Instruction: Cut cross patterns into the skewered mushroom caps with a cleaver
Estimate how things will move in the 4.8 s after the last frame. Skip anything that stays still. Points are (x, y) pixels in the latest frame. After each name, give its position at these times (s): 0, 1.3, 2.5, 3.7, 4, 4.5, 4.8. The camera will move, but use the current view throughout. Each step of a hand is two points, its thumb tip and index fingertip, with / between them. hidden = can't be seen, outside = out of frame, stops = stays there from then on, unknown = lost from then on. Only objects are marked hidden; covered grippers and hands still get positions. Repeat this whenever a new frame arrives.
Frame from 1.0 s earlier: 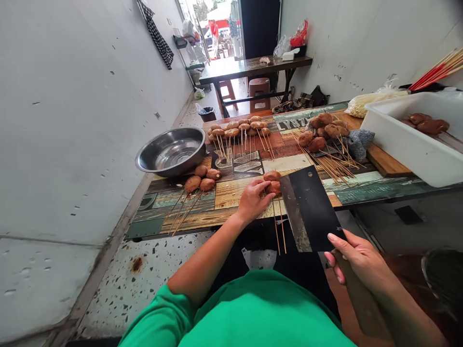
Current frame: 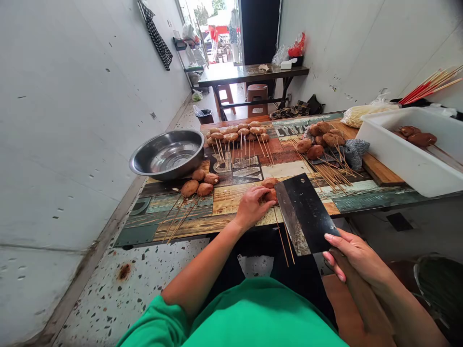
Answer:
cleaver with dark blade and wooden handle: (312, 225) (301, 233) (335, 229) (322, 231) (319, 228) (321, 232) (326, 239)
right hand: (323, 234)/(329, 244) (348, 282)/(321, 251) (355, 261)/(343, 248) (334, 241)/(339, 247) (332, 235)/(340, 240) (337, 242)/(344, 249) (338, 253)/(344, 263)

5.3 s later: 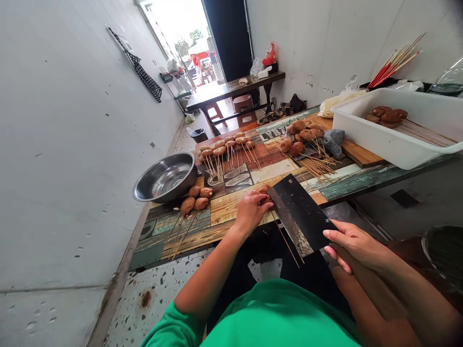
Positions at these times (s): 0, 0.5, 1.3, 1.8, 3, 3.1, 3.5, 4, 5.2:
cleaver with dark blade and wooden handle: (307, 223) (321, 205) (331, 225) (318, 218) (288, 217) (288, 218) (287, 217) (278, 225) (269, 219)
double-stick skewer with two brown mushroom caps: (263, 193) (267, 197) (261, 199) (252, 205) (252, 204) (251, 204) (251, 204) (256, 203) (258, 202)
left hand: (271, 204)/(270, 198) (235, 183)/(237, 187) (255, 203)/(265, 195) (254, 212)/(249, 195) (256, 210)/(254, 198) (256, 210)/(253, 198) (256, 210)/(254, 198) (259, 210)/(257, 201) (259, 210)/(257, 206)
right hand: (319, 231)/(325, 238) (332, 220)/(341, 232) (343, 247)/(348, 265) (329, 242)/(337, 258) (299, 223)/(310, 228) (298, 224)/(310, 229) (300, 224)/(311, 230) (319, 256)/(298, 240) (304, 246)/(289, 231)

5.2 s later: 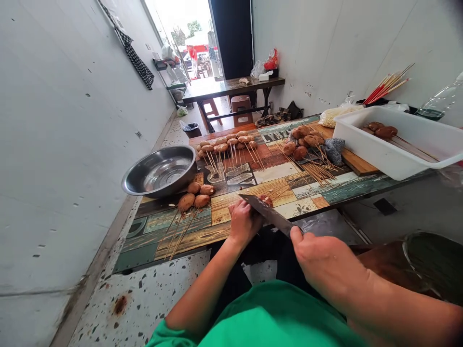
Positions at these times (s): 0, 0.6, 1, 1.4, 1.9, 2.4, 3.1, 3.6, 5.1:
cleaver with dark blade and wooden handle: (277, 220) (311, 219) (308, 219) (309, 220) (323, 216) (340, 228) (295, 233) (291, 235) hidden
double-stick skewer with two brown mushroom caps: (263, 202) (261, 205) (261, 206) (261, 206) (263, 204) (260, 206) (250, 209) (251, 210) (261, 204)
left hand: (264, 211)/(262, 206) (264, 211)/(260, 199) (264, 211)/(262, 199) (265, 212)/(263, 199) (261, 200)/(259, 195) (259, 187)/(258, 189) (251, 216)/(249, 203) (251, 216)/(251, 206) (249, 217)/(251, 213)
right hand: (315, 247)/(298, 232) (321, 226)/(331, 233) (317, 223)/(325, 229) (319, 224)/(328, 230) (338, 223)/(351, 231) (360, 234)/(367, 252) (305, 242)/(315, 253) (302, 246)/(310, 255) unknown

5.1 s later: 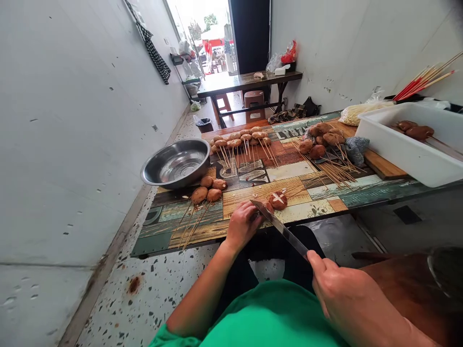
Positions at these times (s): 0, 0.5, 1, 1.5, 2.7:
cleaver with dark blade and wooden handle: hidden (288, 238) (286, 239) (280, 232) (335, 232)
left hand: (262, 215)/(264, 211) (261, 216)/(263, 209) (260, 214)/(265, 210) (260, 214)/(262, 215) (267, 201)/(264, 204)

